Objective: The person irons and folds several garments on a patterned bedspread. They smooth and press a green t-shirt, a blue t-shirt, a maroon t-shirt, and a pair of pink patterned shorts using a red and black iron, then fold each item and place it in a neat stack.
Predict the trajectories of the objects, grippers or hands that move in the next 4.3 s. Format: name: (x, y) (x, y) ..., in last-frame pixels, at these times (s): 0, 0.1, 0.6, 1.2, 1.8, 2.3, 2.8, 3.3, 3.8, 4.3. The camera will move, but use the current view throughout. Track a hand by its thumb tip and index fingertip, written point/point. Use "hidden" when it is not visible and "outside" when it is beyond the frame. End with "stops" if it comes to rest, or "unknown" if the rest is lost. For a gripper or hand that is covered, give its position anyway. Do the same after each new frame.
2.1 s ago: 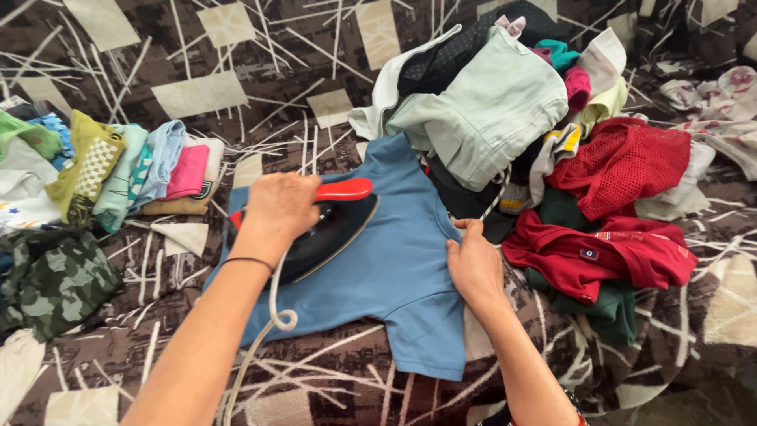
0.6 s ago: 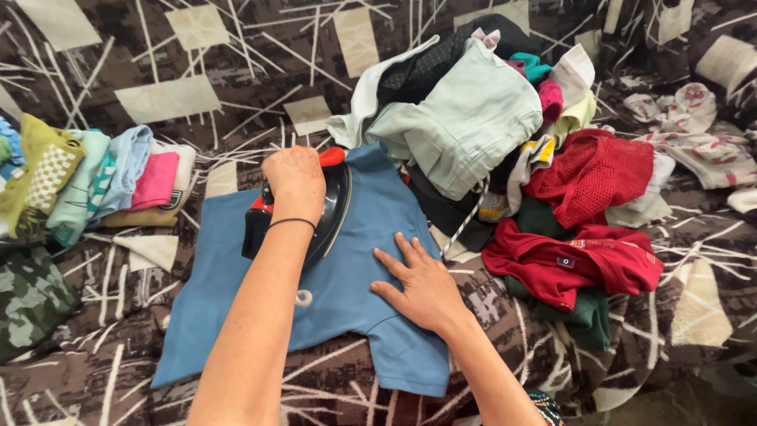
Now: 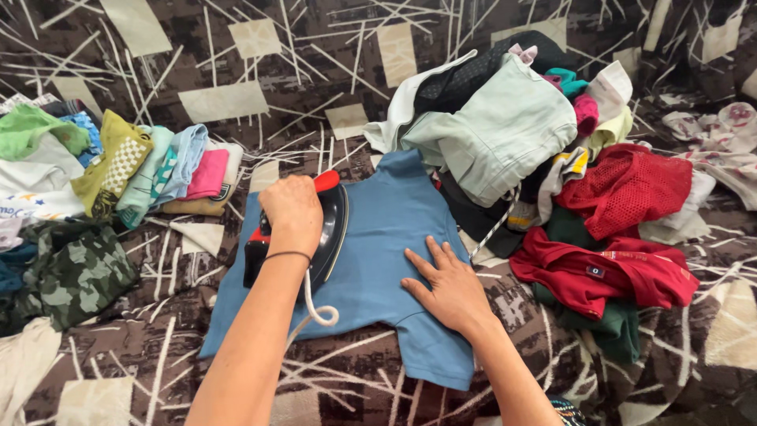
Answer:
red and black iron: (313, 231) (314, 226) (306, 214) (262, 228) (237, 232) (222, 275) (279, 296) (139, 321) (92, 323) (45, 356)
blue t-shirt: (355, 266) (355, 266) (355, 266) (355, 266) (355, 266) (355, 266) (355, 266) (355, 266) (355, 266) (330, 273)
left hand: (301, 196)/(303, 202) (302, 188)/(302, 195) (294, 176)/(294, 183) (244, 190)/(245, 196) (215, 202)/(211, 202) (220, 238)/(224, 218) (269, 259)/(278, 250) (132, 286)/(143, 267) (88, 304)/(67, 264) (222, 374)/(234, 331)

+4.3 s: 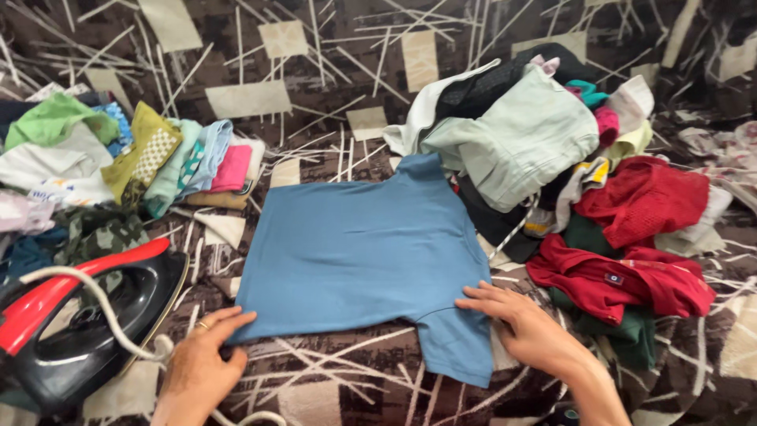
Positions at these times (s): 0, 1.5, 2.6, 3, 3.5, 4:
blue t-shirt: (357, 254) (353, 235) (366, 275) (370, 280) (374, 275) (366, 280)
left hand: (244, 352)/(256, 313) (257, 287)/(240, 252) (275, 227)/(279, 213) (272, 238)/(275, 229) (279, 229)/(277, 225) (261, 252)/(263, 243)
right hand: (503, 331)/(457, 301) (457, 268)/(487, 268) (441, 201)/(443, 182) (432, 213)/(440, 182) (430, 205)/(428, 199) (459, 211)/(460, 183)

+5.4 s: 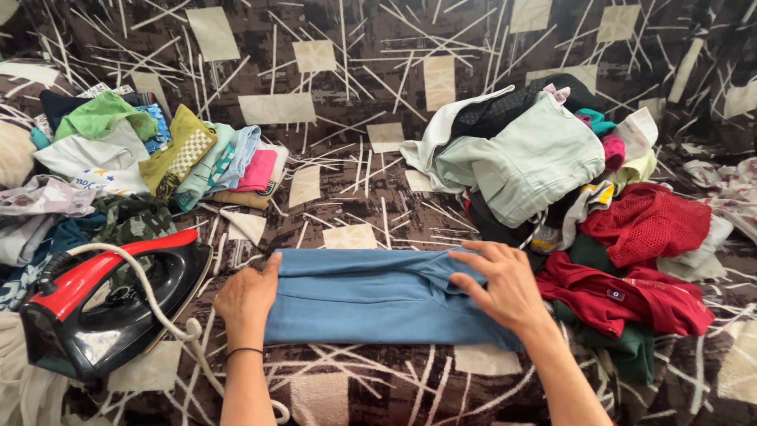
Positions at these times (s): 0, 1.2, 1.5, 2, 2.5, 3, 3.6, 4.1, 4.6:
blue t-shirt: (384, 296) (425, 298) (425, 302) (426, 302) (413, 301) (384, 293) (372, 294) (374, 296) (389, 294)
left hand: (277, 255)/(255, 284) (392, 250)/(391, 244) (378, 279)/(354, 266) (383, 278)/(375, 275) (396, 266)/(388, 263) (394, 286)/(369, 228) (335, 275)/(321, 259) (341, 307)/(327, 310) (374, 306)/(358, 269)
right hand: (454, 282)/(452, 259) (394, 336)/(397, 295) (491, 262)/(504, 277) (476, 285)/(501, 292) (447, 266)/(449, 256) (413, 266)/(387, 250) (367, 328)/(366, 282) (367, 328)/(373, 275) (414, 270)/(427, 242)

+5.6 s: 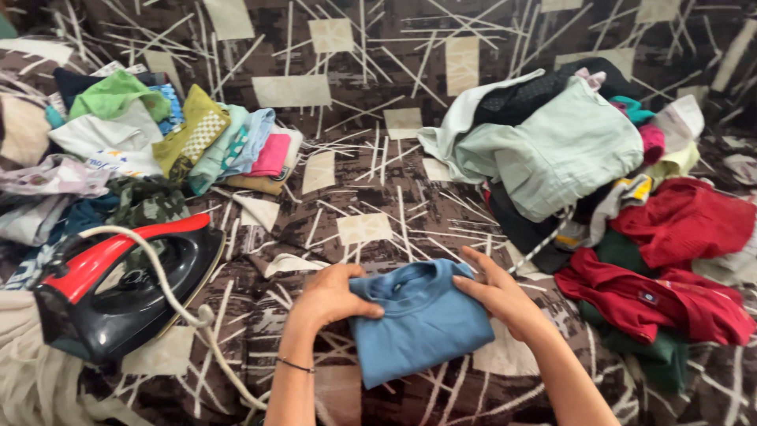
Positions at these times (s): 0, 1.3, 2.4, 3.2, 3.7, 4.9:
blue t-shirt: (419, 319) (168, 148) stops
pale green shorts: (561, 148) (561, 148) (438, 172) (542, 223) stops
maroon sleeveless t-shirt: hidden hidden (565, 136) (565, 136) (580, 143) (396, 277)
left hand: (379, 316)/(363, 287) (358, 199)/(326, 191) (394, 164)/(392, 165) (410, 181)/(404, 181) (402, 183)/(398, 177) (372, 232)/(375, 219)
right hand: (456, 281)/(461, 251) (405, 229)/(405, 210) (404, 221)/(397, 211) (573, 173)/(587, 157) (621, 162)/(625, 161) (514, 226)/(534, 185)

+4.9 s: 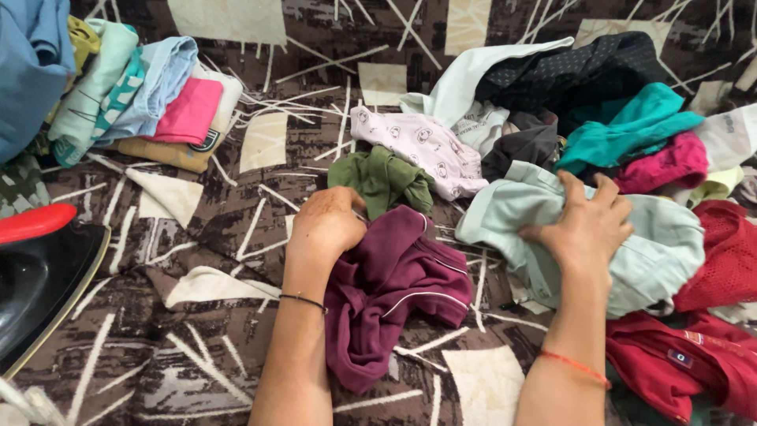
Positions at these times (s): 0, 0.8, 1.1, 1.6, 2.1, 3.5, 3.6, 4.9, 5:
pale green shorts: (580, 237) (596, 227) (609, 234) (609, 234) (609, 234) (609, 234) (609, 234) (609, 234) (615, 237)
maroon sleeveless t-shirt: (384, 290) (296, 261) (300, 259) (326, 249) (346, 257) (381, 225) (380, 225) (346, 248) (333, 252)
olive green garment: (381, 180) (381, 180) (396, 178) (670, 162) (684, 169) stops
light pink patterned shorts: (420, 144) (420, 144) (419, 137) (719, 265) (718, 256) stops
left hand: (355, 224)/(359, 206) (329, 198)/(302, 178) (324, 224)/(315, 191) (399, 156)/(400, 146) (314, 186)/(274, 165) (334, 177)/(304, 145) (331, 180)/(310, 155) (261, 187)/(268, 163) (297, 200)/(292, 176)
right hand: (531, 229)/(565, 181) (426, 193)/(466, 134) (441, 185)/(449, 166) (664, 210)/(710, 187) (476, 212)/(492, 170) (476, 259)/(480, 231) (475, 259)/(491, 231) (481, 208)/(485, 177) (478, 233)/(490, 179)

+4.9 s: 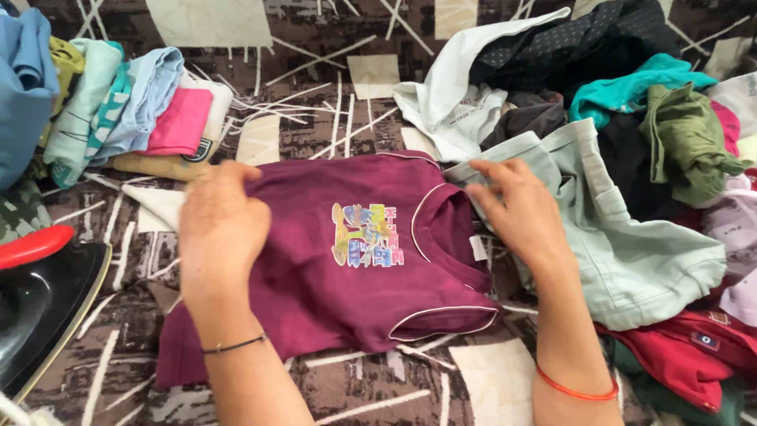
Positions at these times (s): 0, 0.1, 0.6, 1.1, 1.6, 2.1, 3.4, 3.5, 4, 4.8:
pale green shorts: (603, 225) (601, 224) (610, 219) (586, 226) stops
maroon sleeveless t-shirt: (331, 254) (320, 259) (320, 259) (320, 259) (316, 258) (332, 253) (327, 257) stops
left hand: (242, 199)/(248, 175) (281, 209)/(275, 185) (419, 260)/(414, 211) (416, 262)/(412, 214) (261, 181)/(221, 173) (261, 166)/(246, 159) (363, 171)/(346, 140) (362, 170)/(346, 139) (363, 168)/(347, 137) (370, 169)/(346, 137)
right hand: (473, 200)/(474, 168) (474, 226)/(481, 169) (506, 202)/(517, 152) unknown

